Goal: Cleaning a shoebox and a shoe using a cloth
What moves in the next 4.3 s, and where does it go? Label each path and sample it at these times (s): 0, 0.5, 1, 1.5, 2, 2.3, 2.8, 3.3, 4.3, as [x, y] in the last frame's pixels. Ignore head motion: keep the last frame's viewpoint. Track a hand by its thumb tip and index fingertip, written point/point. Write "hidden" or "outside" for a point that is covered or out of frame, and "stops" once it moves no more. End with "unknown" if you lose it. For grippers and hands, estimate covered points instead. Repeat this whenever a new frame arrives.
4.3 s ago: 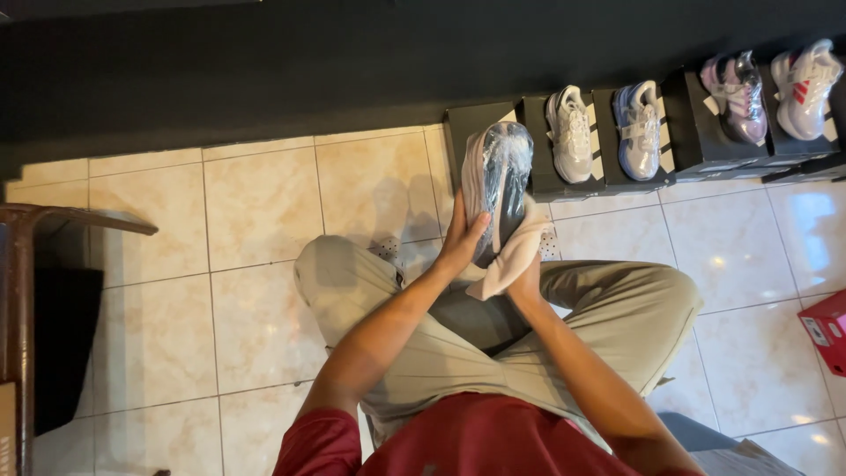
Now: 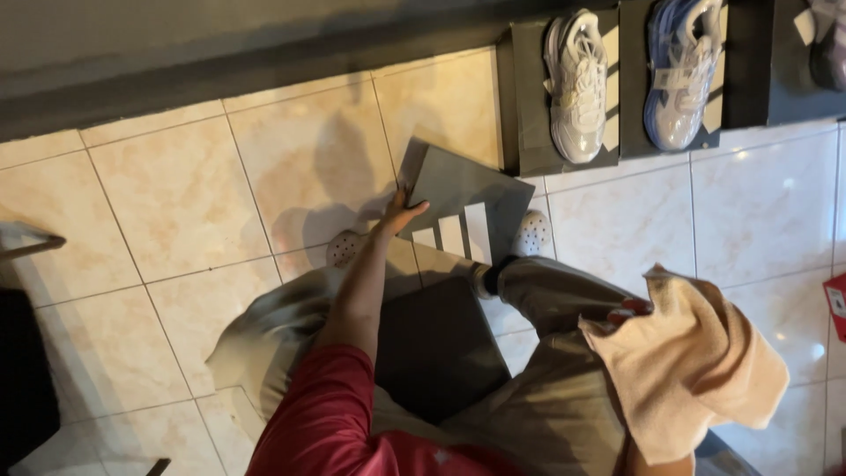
beige cloth: hidden [659, 313] [713, 413] [495, 441] [571, 372] [544, 432] [430, 425] [430, 451] [424, 396]
black shoebox with three white stripes: [463, 205] [477, 217] [519, 296] [543, 367] [509, 427] [516, 426] [528, 309] [524, 303] [514, 381]
left hand: [434, 196]/[408, 183] [439, 204]/[410, 187] [411, 352]/[395, 282] [426, 424]/[403, 357] [410, 468]/[372, 408] outside/[383, 399] [412, 379]/[396, 337] [390, 365]/[383, 331] [316, 447]/[351, 354]

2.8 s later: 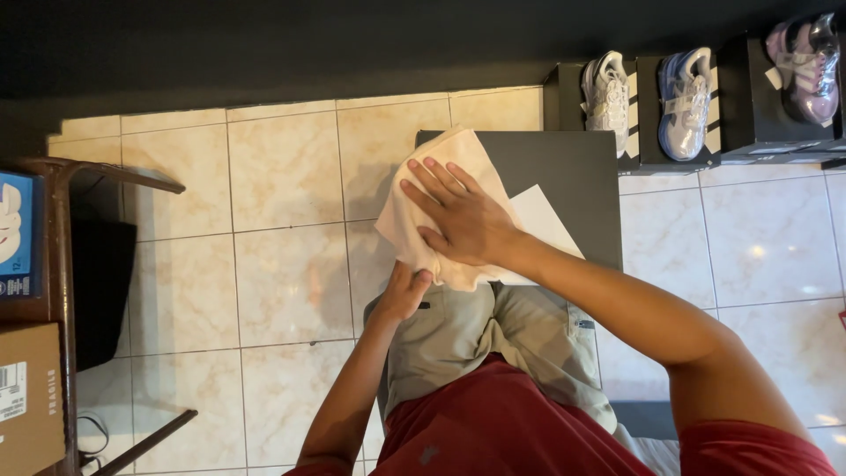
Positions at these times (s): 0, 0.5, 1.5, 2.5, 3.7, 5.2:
beige cloth: [447, 209] [446, 222] [443, 211] [502, 176] [529, 252] [493, 160]
black shoebox with three white stripes: [522, 209] [519, 206] [509, 221] [507, 212] [502, 211] [507, 221]
left hand: [429, 272]/[419, 242] [412, 261]/[410, 236] [357, 253]/[391, 204] [405, 252]/[405, 206] [399, 245]/[409, 193] [394, 235]/[396, 185]
right hand: [424, 234]/[402, 185] [431, 257]/[409, 203] [432, 231]/[413, 185] [483, 218]/[476, 159] [523, 267]/[504, 214] [479, 178]/[480, 122]

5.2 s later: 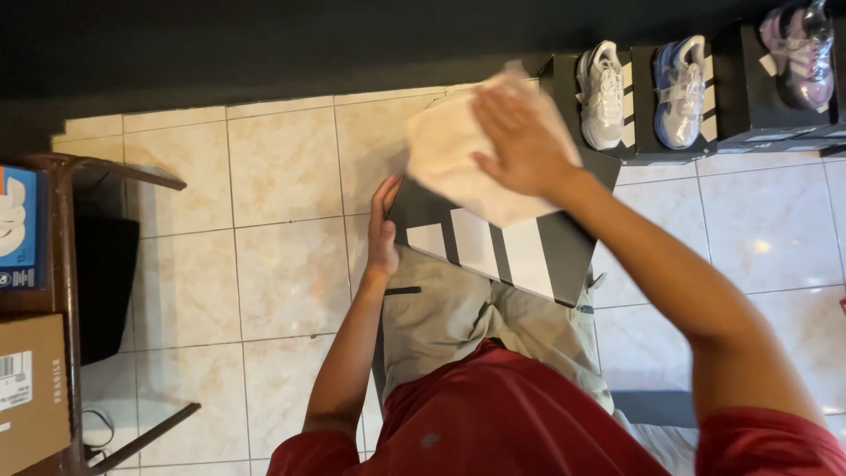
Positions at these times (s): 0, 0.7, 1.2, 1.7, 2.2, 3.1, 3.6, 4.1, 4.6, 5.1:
beige cloth: [486, 148] [428, 180] [551, 222] [516, 151] [539, 261] [535, 273] [524, 126] [557, 225] [549, 160] [562, 217]
black shoebox with three white stripes: [502, 209] [508, 202] [483, 207] [490, 211] [478, 209] [480, 215] [491, 205] [475, 187] [477, 187] [467, 185]
left hand: [390, 224]/[392, 176] [387, 224]/[397, 180] [382, 166]/[386, 155] [436, 137]/[427, 112] [429, 134]/[426, 114] [434, 156]/[421, 119] [479, 229]/[469, 190] [481, 126]/[472, 111] [475, 124]/[470, 114] [473, 127]/[469, 115]
right hand: [473, 166]/[473, 110] [411, 207]/[398, 154] [573, 226]/[585, 193] [532, 147]/[535, 118] [561, 261]/[555, 240] [552, 274]/[559, 248] [547, 107]/[538, 100] [586, 229]/[571, 220] [568, 119]/[561, 130] [566, 168]/[558, 168]

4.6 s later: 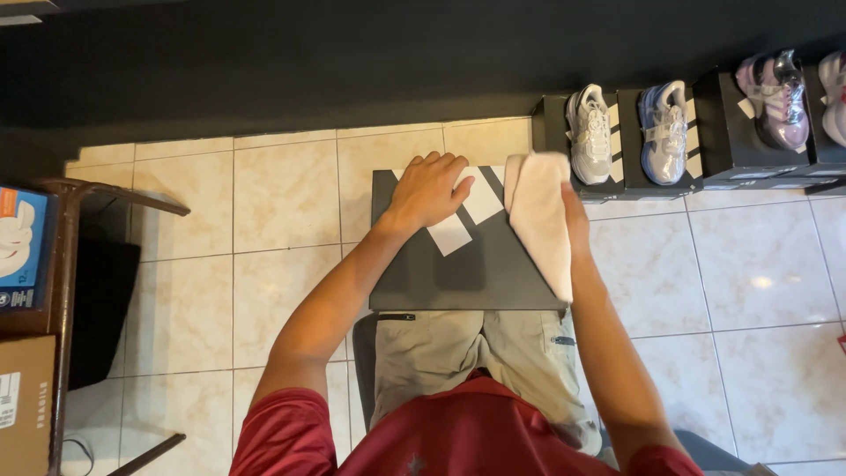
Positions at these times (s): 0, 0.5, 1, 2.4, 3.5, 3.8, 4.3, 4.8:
beige cloth: [539, 216] [551, 273] [535, 272] [553, 326] [581, 245] [580, 273] [578, 296] [547, 156]
black shoebox with three white stripes: [469, 238] [460, 237] [453, 247] [470, 255] [487, 269] [484, 271] stops
left hand: [468, 179]/[463, 168] [465, 182]/[462, 169] [454, 187]/[452, 180] [404, 220]/[388, 192] [488, 176]/[475, 177] [490, 179]/[476, 181] [490, 181]/[477, 184] [511, 245]/[524, 220]
right hand: [557, 180]/[551, 186] [555, 228]/[548, 224] [552, 262]/[545, 251] [575, 322]/[579, 308] [566, 277]/[579, 263] [568, 299]/[584, 282] [566, 330]/[566, 313] [553, 186]/[555, 168]

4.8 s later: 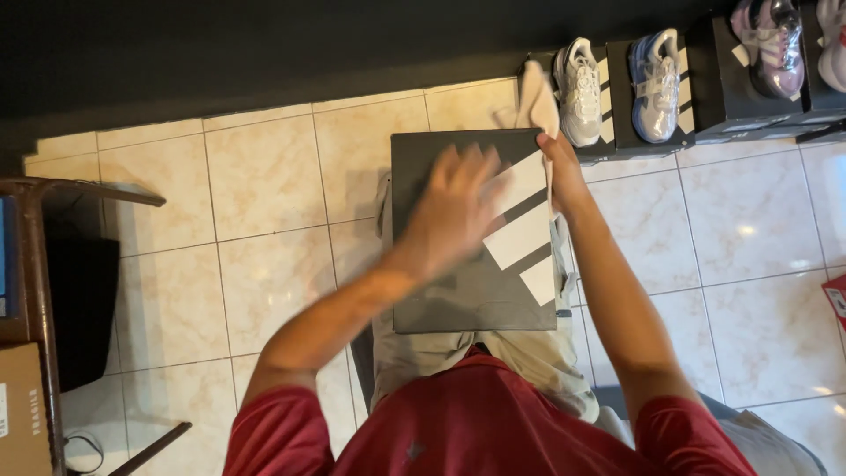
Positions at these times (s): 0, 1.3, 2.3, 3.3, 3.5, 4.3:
beige cloth: [538, 106] [586, 236] [460, 286] [477, 274] [474, 269] [390, 202]
black shoebox with three white stripes: [472, 230] [473, 234] [477, 230] [470, 236] [467, 234] [483, 212]
left hand: [502, 200]/[515, 172] [433, 198]/[424, 159] [370, 221]/[357, 187] [432, 311]/[444, 264] [426, 307]/[439, 264] [400, 245]/[385, 211]
right hand: [546, 138]/[547, 119] [585, 234]/[577, 230] [453, 320]/[415, 282] [473, 270]/[480, 215] [487, 279]/[483, 232] [405, 223]/[382, 176]

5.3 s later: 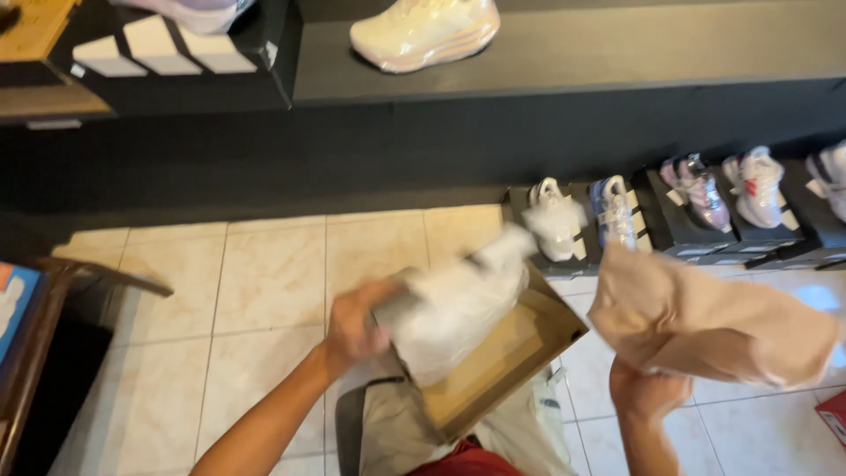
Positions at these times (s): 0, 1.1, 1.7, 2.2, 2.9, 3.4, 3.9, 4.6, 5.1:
beige cloth: [707, 324] [404, 261] [354, 250] [411, 202] [386, 275] [439, 187] [394, 227] [388, 236] [379, 238]
black shoebox with three white stripes: [482, 344] [458, 284] [471, 286] [468, 283] [465, 280] [466, 274] [460, 310] stops
left hand: [380, 336]/[395, 293] [349, 288]/[339, 268] [359, 299]/[362, 278] [355, 291]/[369, 268] [345, 288]/[345, 272] [365, 296]/[357, 262] [350, 279]/[353, 253] [365, 280]/[369, 261] [367, 277]/[363, 255]
right hand: [661, 327]/[667, 327] [415, 289]/[406, 245] [365, 264]/[349, 232] [402, 219]/[411, 178] [400, 310]/[381, 279] [443, 215]/[448, 179] [392, 243]/[389, 207] [378, 260]/[370, 226] [363, 266]/[358, 231]

